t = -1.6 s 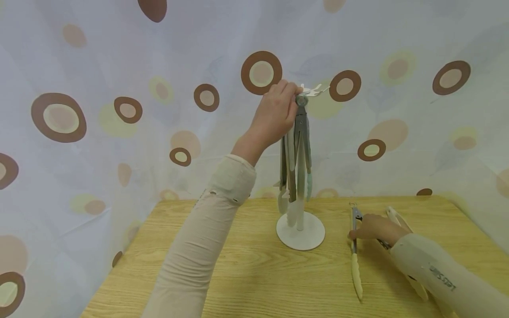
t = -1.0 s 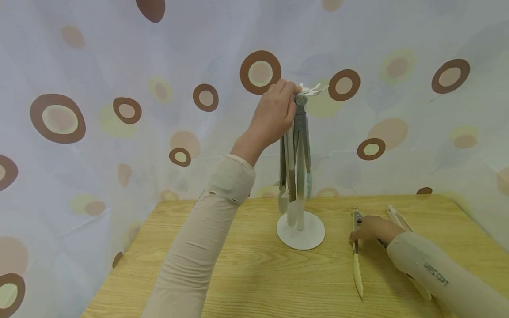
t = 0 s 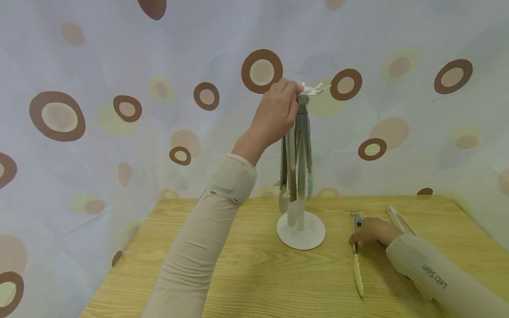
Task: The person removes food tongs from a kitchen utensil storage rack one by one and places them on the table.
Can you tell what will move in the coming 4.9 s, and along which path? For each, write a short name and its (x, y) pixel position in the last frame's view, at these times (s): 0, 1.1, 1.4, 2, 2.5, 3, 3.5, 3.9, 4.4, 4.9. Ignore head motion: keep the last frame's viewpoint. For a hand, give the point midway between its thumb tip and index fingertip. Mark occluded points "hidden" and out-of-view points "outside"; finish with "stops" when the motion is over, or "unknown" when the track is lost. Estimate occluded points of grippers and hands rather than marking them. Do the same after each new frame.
left hand: (303, 98) (303, 97) (303, 97) (303, 96) (300, 95) (293, 97) (280, 110) (278, 125) (275, 140) (276, 152)

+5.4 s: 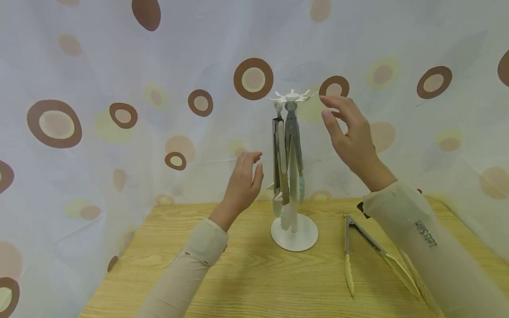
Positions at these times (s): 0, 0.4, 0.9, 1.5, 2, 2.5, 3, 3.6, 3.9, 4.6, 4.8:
left hand: (267, 159) (266, 159) (266, 162) (268, 164) (270, 165) (277, 164) (286, 161) (287, 161) (287, 163) (282, 162) (282, 161)
right hand: (326, 110) (320, 98) (311, 91) (304, 96) stops

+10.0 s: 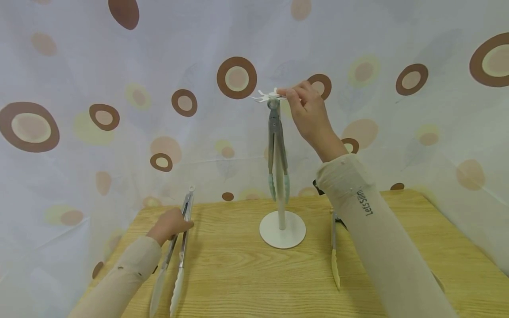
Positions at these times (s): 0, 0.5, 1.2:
steel tongs with white tips: (179, 246) (180, 253) (184, 258)
left hand: (197, 225) (199, 231) (203, 237)

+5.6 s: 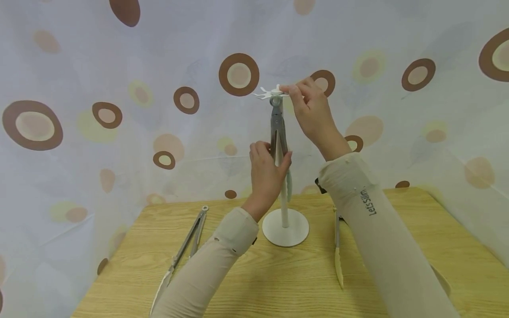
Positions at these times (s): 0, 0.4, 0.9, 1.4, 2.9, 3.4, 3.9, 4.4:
steel tongs with mint green tips: (279, 146) (278, 145) (279, 143) (277, 143) (252, 159) (242, 175) (237, 190) (233, 199)
left hand: (286, 150) (286, 151) (286, 150) (285, 149) (259, 162) (250, 174) (244, 186) (242, 194)

